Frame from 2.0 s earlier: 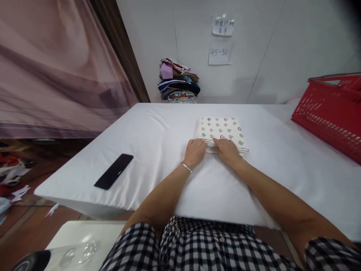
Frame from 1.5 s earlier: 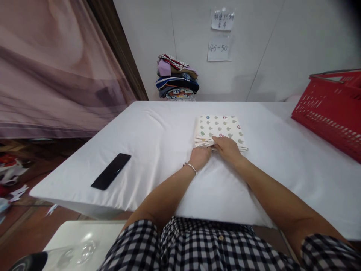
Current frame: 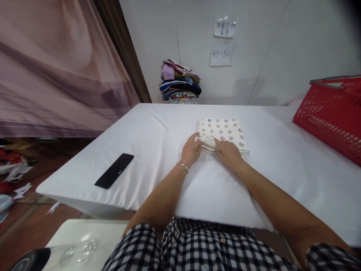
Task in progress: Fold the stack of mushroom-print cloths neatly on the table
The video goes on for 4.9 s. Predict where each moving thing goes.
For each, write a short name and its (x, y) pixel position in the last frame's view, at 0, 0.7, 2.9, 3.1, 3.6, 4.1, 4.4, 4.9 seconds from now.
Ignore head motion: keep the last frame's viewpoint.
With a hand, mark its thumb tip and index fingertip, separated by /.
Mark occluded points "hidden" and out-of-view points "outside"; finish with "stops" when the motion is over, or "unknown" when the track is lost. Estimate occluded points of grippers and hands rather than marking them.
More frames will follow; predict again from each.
left hand: (198, 146)/(203, 144) (201, 144)/(196, 149) (209, 140)/(199, 139) stops
right hand: (219, 150)/(214, 140) (214, 142)/(214, 134) (213, 148)/(208, 142) (213, 150)/(208, 145) (237, 126)/(236, 124) (233, 122)/(233, 124) (231, 120)/(229, 122) (232, 121)/(235, 120)

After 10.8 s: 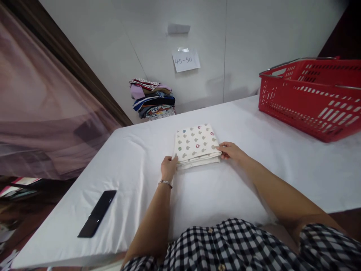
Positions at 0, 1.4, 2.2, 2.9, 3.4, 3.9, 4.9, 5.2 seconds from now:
left hand: (177, 157)/(174, 160) (191, 148)/(186, 141) (192, 147)/(188, 142) (188, 137)/(182, 133) (187, 138)/(182, 133) (191, 149)/(188, 142) (180, 161)/(183, 162) (182, 164)/(184, 163)
right hand: (214, 149)/(218, 150) (215, 148)/(221, 153) (199, 138)/(203, 132) (193, 134)/(197, 128) (192, 144)/(195, 138) (196, 165)/(196, 151) (198, 158)/(197, 160) (199, 160)/(198, 162)

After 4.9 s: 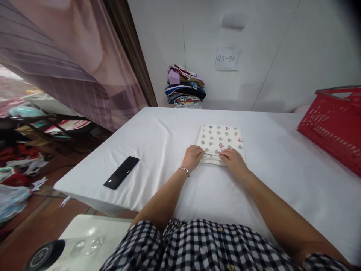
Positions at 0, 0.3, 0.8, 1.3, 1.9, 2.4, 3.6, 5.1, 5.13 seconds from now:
left hand: (203, 152)/(205, 154) (204, 155)/(206, 156) (204, 154)/(206, 155) (204, 158)/(206, 154) (203, 156)/(205, 156) (199, 153)/(201, 152) (197, 155)/(197, 155) stops
right hand: (222, 155)/(219, 157) (223, 158)/(220, 159) (224, 157)/(220, 158) (222, 160)/(219, 159) (223, 159)/(220, 160) (239, 153)/(238, 156) (234, 148)/(238, 139) (211, 132)/(212, 129) (214, 133)/(214, 129)

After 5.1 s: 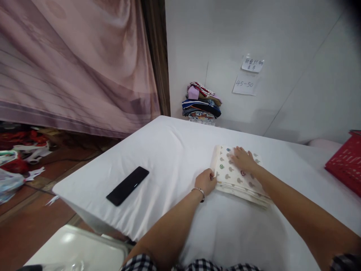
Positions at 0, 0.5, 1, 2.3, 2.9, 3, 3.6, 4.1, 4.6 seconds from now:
folded cream mushroom-print cloth: (240, 173) (241, 173) (242, 172) (238, 170) (255, 166) (261, 168) (246, 184) (246, 187) (247, 189)
left hand: (214, 180)/(214, 179) (214, 179)/(214, 179) (213, 179)/(213, 179) (250, 182)/(258, 173) (258, 139)/(250, 131) (250, 137)/(245, 133) (224, 163)/(221, 164) (221, 158)/(216, 152) (222, 160)/(223, 159)
right hand: (232, 155)/(232, 150) (245, 161)/(246, 155) (264, 172)/(262, 175) (268, 172)/(261, 176) (301, 171)/(296, 163) (314, 162)/(310, 155) (257, 167)/(259, 162) (246, 162)/(242, 156) (243, 164)/(241, 162)

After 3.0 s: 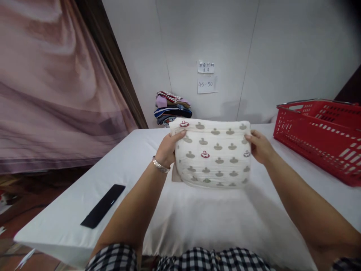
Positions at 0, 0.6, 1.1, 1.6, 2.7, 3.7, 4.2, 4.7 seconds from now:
folded cream mushroom-print cloth: (212, 154) (216, 170) (216, 172) (216, 174) (211, 170) stops
left hand: (187, 133)/(189, 130) (193, 158)/(192, 160) (191, 155)/(188, 151) (192, 156)/(193, 155) (182, 152)/(184, 152) (195, 182)/(194, 187) (197, 183)/(194, 186) (195, 183)/(193, 182)
right hand: (243, 137)/(243, 133) (222, 153)/(225, 149) (213, 152)/(210, 147) (211, 154)/(209, 153) (204, 159)/(203, 154) (202, 182)/(203, 183) (202, 182)/(204, 183) (203, 179)/(205, 182)

